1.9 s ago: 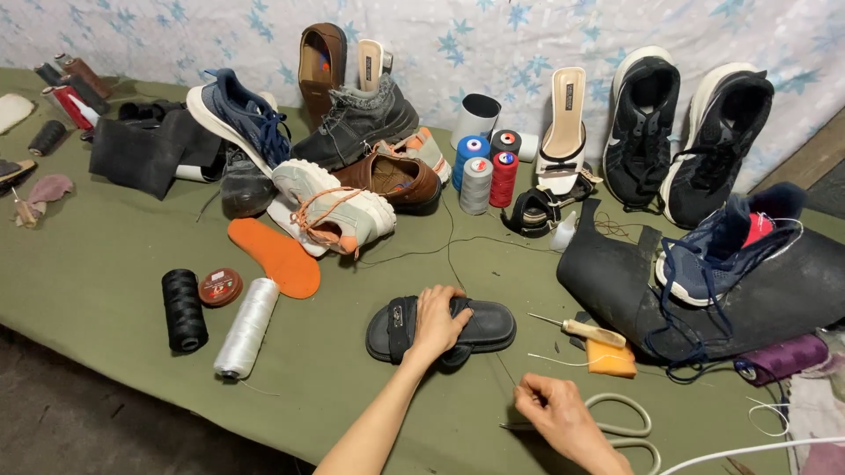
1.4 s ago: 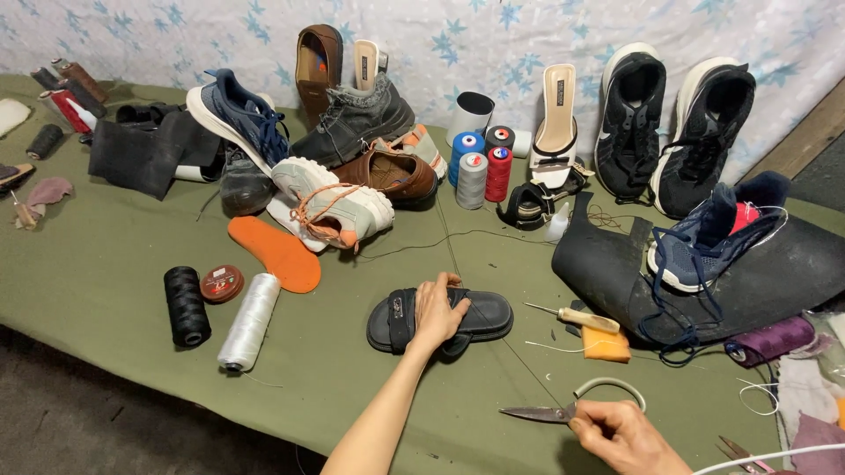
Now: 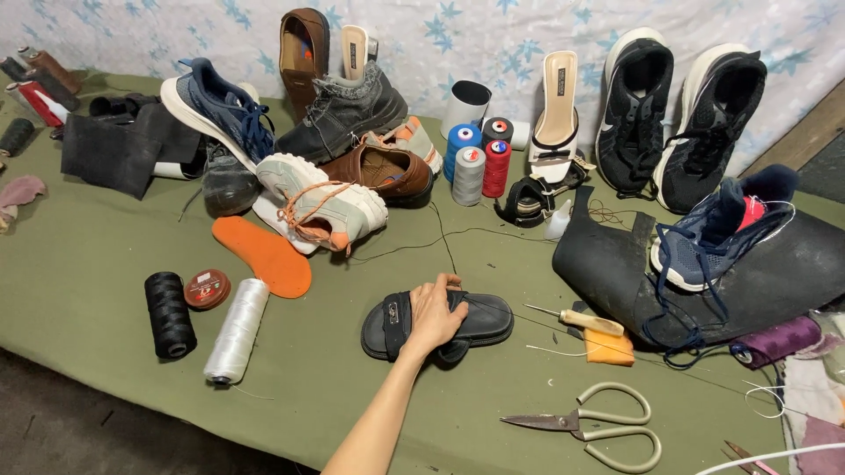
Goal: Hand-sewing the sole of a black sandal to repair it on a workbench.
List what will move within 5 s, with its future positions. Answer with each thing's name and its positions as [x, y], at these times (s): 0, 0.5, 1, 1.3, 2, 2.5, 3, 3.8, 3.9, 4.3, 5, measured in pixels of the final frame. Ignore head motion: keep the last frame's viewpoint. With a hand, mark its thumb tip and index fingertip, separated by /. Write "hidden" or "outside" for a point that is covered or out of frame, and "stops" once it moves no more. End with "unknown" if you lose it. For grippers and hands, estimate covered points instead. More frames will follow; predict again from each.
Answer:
black sewing thread strand: hidden hidden [543, 347] [453, 279] [453, 279] [453, 279] [453, 279] [569, 368] [568, 369] [537, 362] [534, 361]
left hand: [464, 306]/[458, 283] [449, 283]/[451, 276] [450, 302]/[452, 294] [452, 319]/[449, 312] [479, 353]/[475, 340] [463, 331]/[467, 309] [461, 316]/[462, 300] [470, 305]/[460, 295] [469, 305]/[460, 296] [464, 318]/[460, 291] [471, 309]/[463, 295]

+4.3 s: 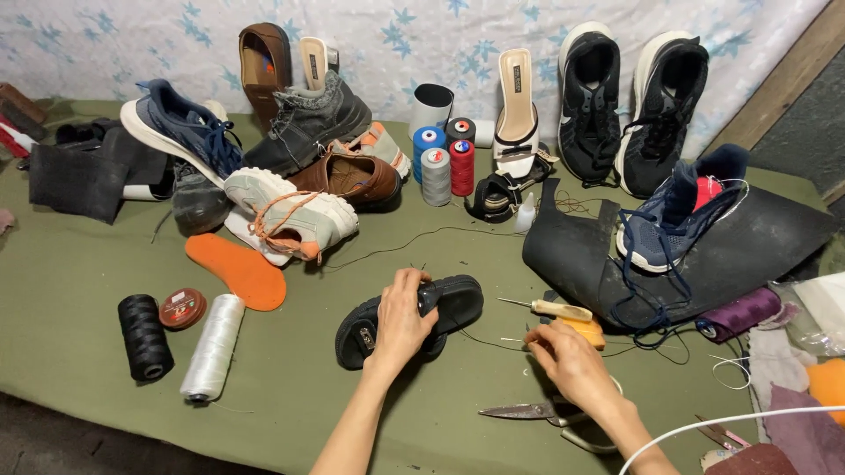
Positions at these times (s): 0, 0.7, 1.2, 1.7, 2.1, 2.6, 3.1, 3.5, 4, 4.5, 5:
black strap sandal: [409, 321] [408, 320] [408, 321] [408, 320] [413, 332] [417, 337] stops
wooden-handled sewing awl: [553, 309] [553, 309] [544, 308] [513, 323] [477, 329] [468, 325] [466, 323] [464, 322] [458, 325] [456, 319] [452, 319]
black sewing thread strand: [502, 346] [503, 346] [417, 273] stops
right hand: [531, 347]/[530, 347] [535, 346]/[544, 348] [557, 318]/[555, 307] [507, 326]/[521, 343] [481, 339]/[476, 324] [465, 332]/[470, 323] [465, 328]/[478, 333] [464, 326]/[477, 332] [480, 340]/[473, 334] [471, 329]/[471, 337] [486, 345]/[472, 332]

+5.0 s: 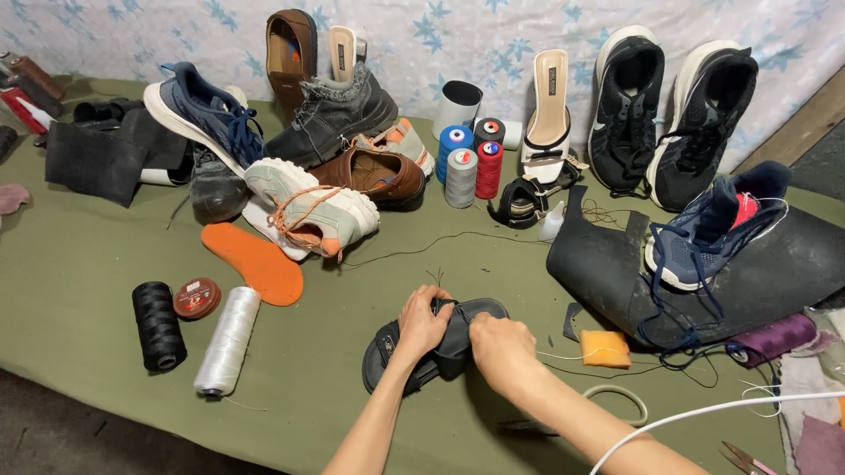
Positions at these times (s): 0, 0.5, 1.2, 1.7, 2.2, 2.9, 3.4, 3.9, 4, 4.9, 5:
black strap sandal: [434, 344] [435, 345] [435, 346] [436, 346] [436, 346] [446, 358] stops
wooden-handled sewing awl: [471, 327] [477, 330] [476, 332] [478, 336] [477, 331] [503, 357] [509, 367] [507, 364] [506, 365] [512, 372] [512, 372]
black sewing thread strand: [437, 277] [437, 277] [437, 277] [437, 277] [437, 277] [437, 277] [441, 280] [469, 311] [469, 310] [474, 321] [473, 319]
left hand: [450, 305]/[448, 303] [450, 306]/[448, 304] [450, 306]/[448, 304] [451, 308]/[449, 305] [451, 308]/[449, 305] [466, 293]/[445, 320] [479, 309]/[474, 306] [473, 312]/[472, 300] [469, 306]/[471, 296] [469, 318]/[466, 319] [468, 314]/[464, 317]
right hand: [506, 356]/[491, 341] [484, 339]/[491, 353] [478, 336]/[489, 346] [488, 345]/[497, 343] [477, 324]/[476, 351] [501, 370]/[514, 369] [506, 382]/[518, 369] [504, 381]/[518, 372] [504, 381]/[517, 370] [510, 388]/[521, 379] [510, 388]/[521, 377]

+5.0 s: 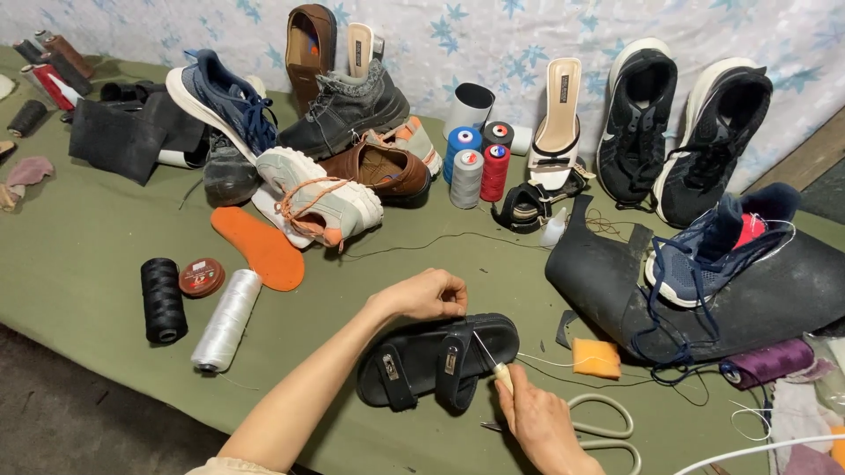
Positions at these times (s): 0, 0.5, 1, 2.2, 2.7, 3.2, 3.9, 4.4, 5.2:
wooden-handled sewing awl: [502, 373] [502, 373] [502, 373] [500, 375] [502, 370] [509, 358] stops
black sewing thread strand: [465, 317] [463, 307] [455, 265] [444, 245] [447, 277] [447, 277] [437, 271] [440, 269] [434, 262]
left hand: [461, 312]/[457, 315] [458, 288]/[450, 296] [440, 208]/[436, 216] [355, 67]/[368, 66] [461, 252]/[428, 253] [469, 305]/[468, 319] [463, 297]/[465, 310] [463, 293]/[467, 306] [463, 285]/[467, 299]
right hand: [499, 389]/[511, 379] [497, 389]/[511, 382] [497, 387]/[512, 385] [497, 388]/[514, 387] [499, 384]/[512, 378] [506, 368]/[519, 377] [508, 357]/[529, 376] [506, 358]/[526, 376] [501, 357]/[516, 379]

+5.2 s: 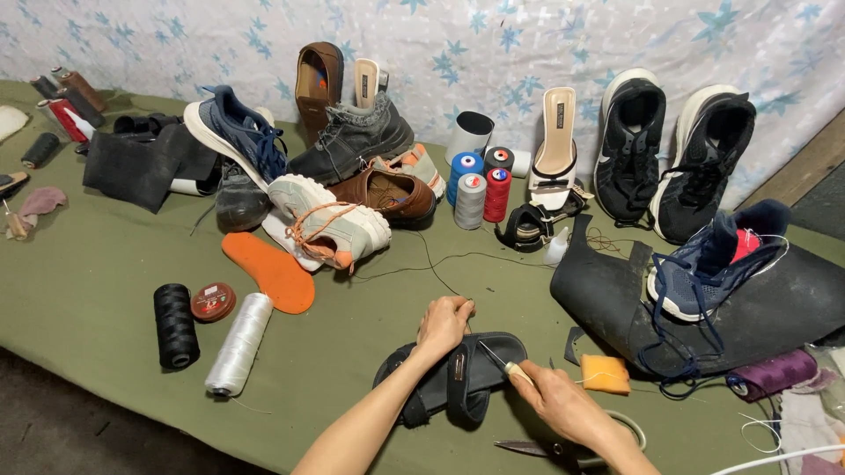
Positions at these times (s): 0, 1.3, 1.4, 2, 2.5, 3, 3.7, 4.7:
black strap sandal: [450, 376] [453, 382] [452, 376] [450, 375] [451, 375] [453, 376] [455, 379] [457, 349]
left hand: [470, 303]/[474, 317] [482, 342]/[480, 316] [479, 342]/[476, 317] [458, 331]/[466, 320] [463, 333]/[468, 319] [487, 366]/[476, 335] [481, 363]/[462, 339] [484, 343]/[471, 327]
right hand: [511, 372]/[526, 395] [511, 394]/[518, 389] [507, 364]/[499, 369] [498, 376]/[503, 376] [498, 395]/[502, 366] [504, 387]/[508, 369] [501, 386]/[507, 393] [501, 386]/[512, 392]

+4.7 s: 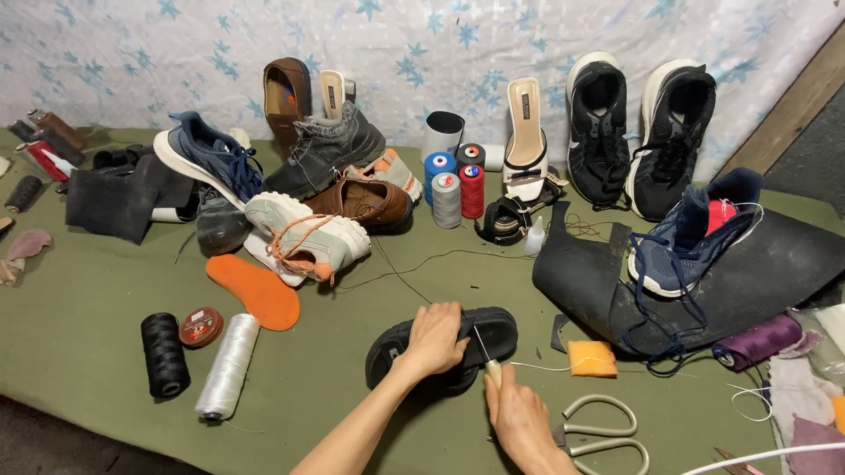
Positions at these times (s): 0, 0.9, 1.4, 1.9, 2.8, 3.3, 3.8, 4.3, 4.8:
black strap sandal: [442, 348] [430, 348] [432, 349] [457, 346] [465, 350] [465, 351] [464, 347] [473, 361] [473, 370]
wooden-handled sewing awl: [494, 371] [476, 382] [482, 376] [506, 345] [506, 340] [504, 338] [500, 342] [519, 383] [516, 388]
black sewing thread strand: [403, 281] [403, 281] [403, 281] [403, 281] [403, 281] [403, 281] [403, 281] [403, 281] [424, 282]
left hand: [468, 339]/[455, 325] [448, 343]/[440, 316] [448, 344]/[441, 318] [474, 319]/[473, 306] [479, 324]/[482, 315] [480, 326]/[481, 317] [478, 324]/[481, 313] [477, 331]/[483, 320] [482, 333]/[484, 338]
right hand: [487, 380]/[499, 385] [472, 377]/[481, 409] [477, 386]/[485, 387] [502, 351]/[516, 359] [504, 330]/[508, 352] [505, 332]/[516, 355] [496, 339]/[496, 360] [509, 391]/[510, 403] [508, 397]/[508, 409]

